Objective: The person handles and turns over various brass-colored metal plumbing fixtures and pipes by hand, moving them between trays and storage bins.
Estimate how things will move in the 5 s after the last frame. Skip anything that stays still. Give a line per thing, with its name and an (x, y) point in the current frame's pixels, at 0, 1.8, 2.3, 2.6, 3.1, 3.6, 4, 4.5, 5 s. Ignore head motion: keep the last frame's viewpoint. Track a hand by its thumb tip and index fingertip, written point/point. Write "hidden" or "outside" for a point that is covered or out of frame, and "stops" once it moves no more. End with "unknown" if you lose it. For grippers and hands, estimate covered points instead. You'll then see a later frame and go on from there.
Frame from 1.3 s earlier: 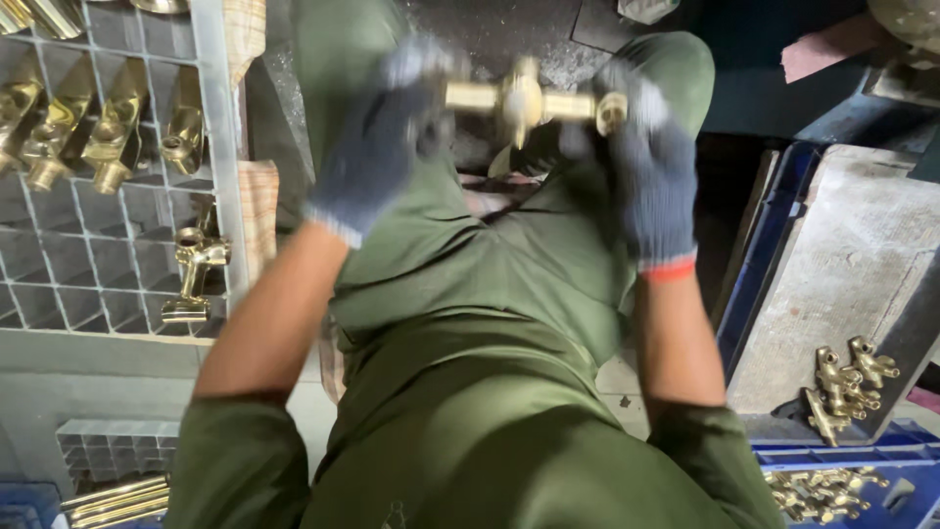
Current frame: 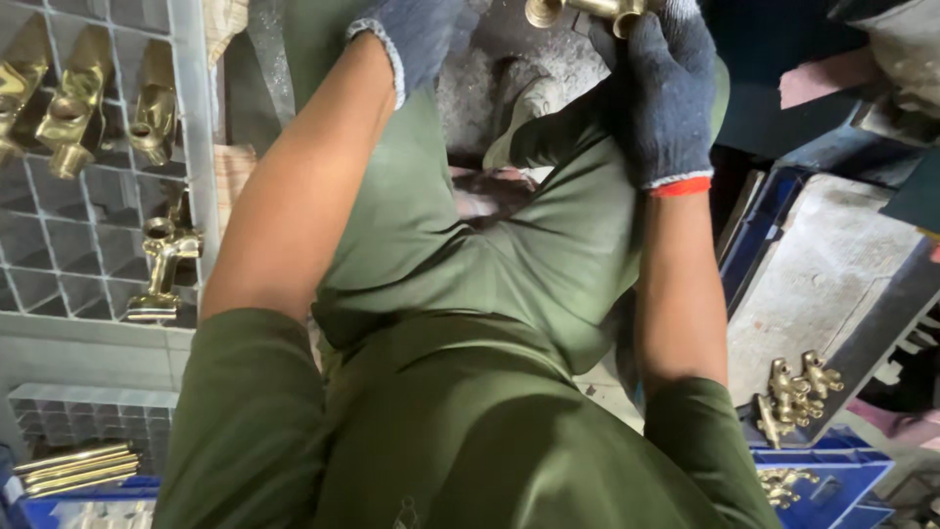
brass bridge faucet body: (585, 7) (523, 1) (525, 2) (533, 7) (527, 0) outside (592, 69) (593, 27) (591, 37)
left hand: (459, 27)/(467, 32) outside outside outside outside outside (496, 37)/outside (499, 2)/(499, 0) (496, 17)/outside
right hand: (647, 20)/outside (636, 9)/(634, 12) (624, 27)/(615, 29) (620, 56)/(612, 35) (621, 45)/(618, 37) (627, 40)/(616, 46) (685, 86)/(659, 76) (699, 22)/(658, 55) (675, 32)/(655, 57)

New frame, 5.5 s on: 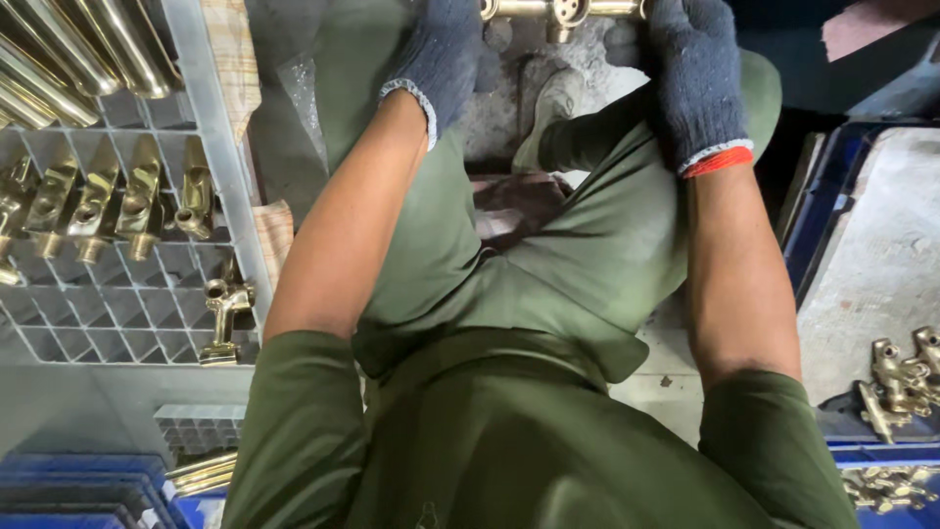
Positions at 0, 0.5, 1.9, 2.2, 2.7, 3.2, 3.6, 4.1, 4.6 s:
brass bridge faucet body: (566, 10) (552, 19) (566, 26) (572, 37) (573, 20) (574, 24) (578, 163) (593, 188) (621, 208)
left hand: (463, 30)/(467, 24) (456, 32)/(458, 27) (501, 43)/(495, 42) (497, 56)/(493, 52) (504, 45)/(502, 42) (502, 39)/(501, 38) (575, 53)/(585, 42) (615, 45)/outside (674, 80)/(714, 80)
right hand: outside/(633, 12) outside/(622, 38) outside/(598, 50) (615, 43)/(617, 17) outside/(606, 37) outside/(611, 40) (630, 227)/(572, 226) (614, 253)/(561, 275) (565, 286)/(570, 289)

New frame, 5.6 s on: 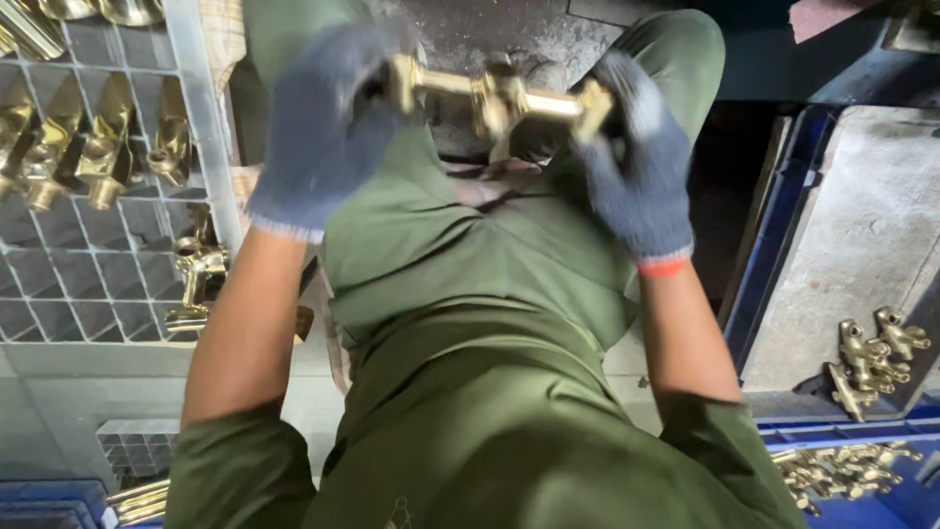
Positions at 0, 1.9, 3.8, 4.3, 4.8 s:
brass bridge faucet body: (499, 97) (611, 61) (628, 51) (609, 91) (611, 142)
left hand: (378, 103)/(397, 54) (534, 71)/(530, 19) unknown
right hand: (591, 132)/(620, 69) (669, 99)/(664, 62) (684, 88)/(676, 61) (627, 125)/(666, 72) (618, 155)/(610, 122)

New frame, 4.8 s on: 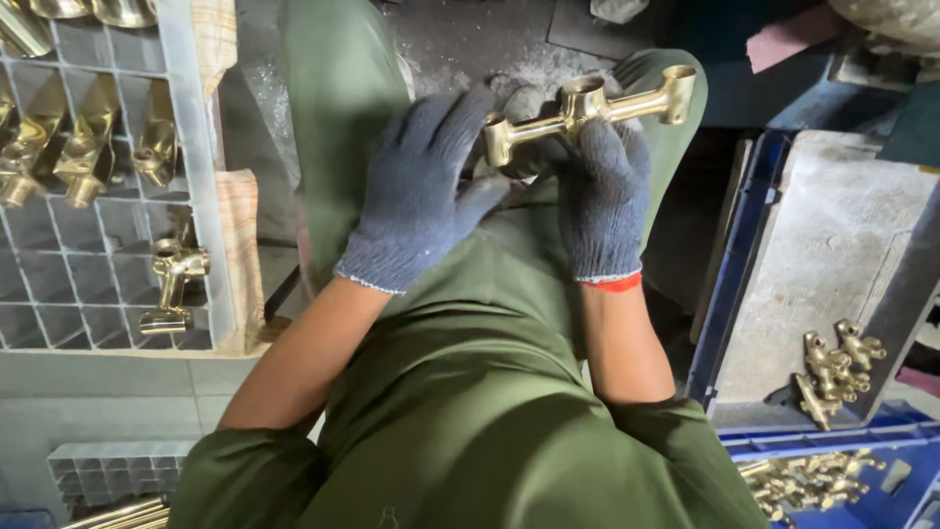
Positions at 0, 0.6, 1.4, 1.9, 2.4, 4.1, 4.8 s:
brass bridge faucet body: (585, 112) (480, 74) outside (602, 17) (572, 57) (602, 21) (560, 73)
left hand: (503, 185)/(490, 95) (387, 106)/(369, 51) outside unknown
right hand: (592, 122)/(583, 93) (566, 107)/(591, 38) (531, 10)/(534, 36) (644, 39)/outside (627, 90)/(626, 57) (657, 44)/outside (558, 106)/(611, 36)

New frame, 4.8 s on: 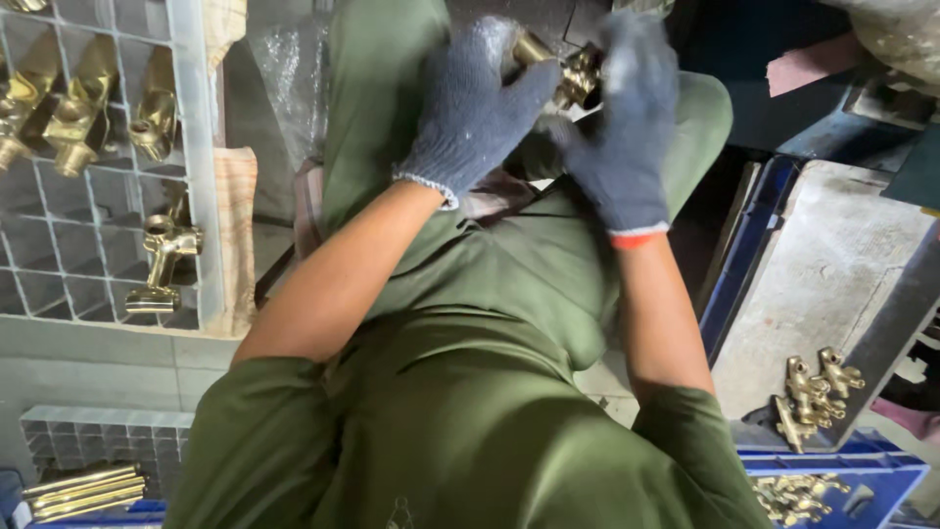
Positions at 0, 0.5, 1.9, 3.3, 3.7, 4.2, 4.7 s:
brass bridge faucet body: (571, 75) (568, 11) (615, 139) (553, 140) (553, 108) outside (534, 35)
left hand: (550, 62)/(524, 49) (529, 11)/outside (588, 140)/(606, 65) (586, 159)/(559, 105) (494, 185)/(488, 145) outside outside
right hand: (566, 108)/(628, 40) (535, 64)/(556, 7) (552, 174)/(583, 97) (598, 136)/(530, 118) (546, 143)/(552, 88) (554, 28)/outside (541, 58)/(530, 27)

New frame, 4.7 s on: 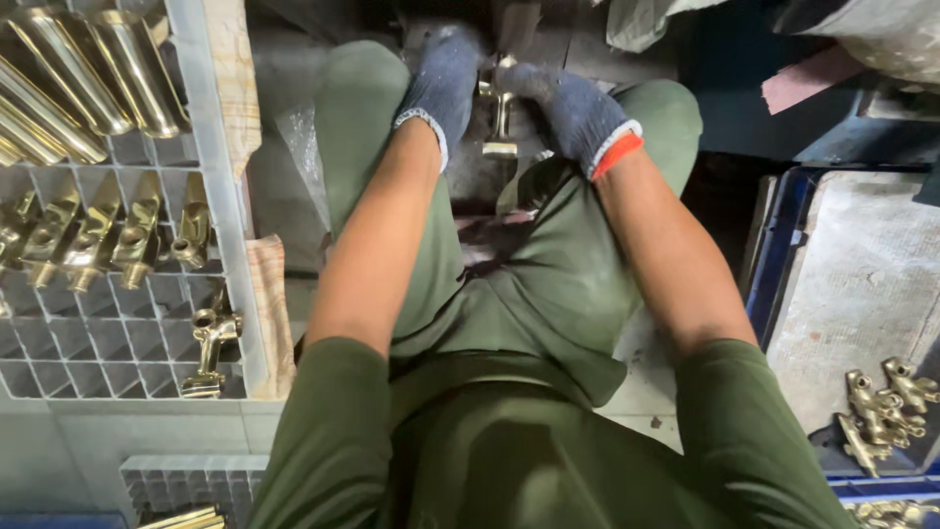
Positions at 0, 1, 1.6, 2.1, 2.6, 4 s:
brass bridge faucet body: (504, 85) (544, 100) (508, 107) (512, 162) (580, 271) (609, 286)
left hand: (471, 45)/(481, 50) (516, 113)/(514, 65) (486, 52)/(487, 40) (541, 174)/(499, 130) (583, 280)/(601, 215) (666, 306)/(705, 238)
right hand: (506, 107)/(494, 81) (522, 129)/(559, 61) (499, 117)/(493, 105) (498, 187)/(528, 143) (598, 251)/(640, 214) (563, 280)/(575, 256)

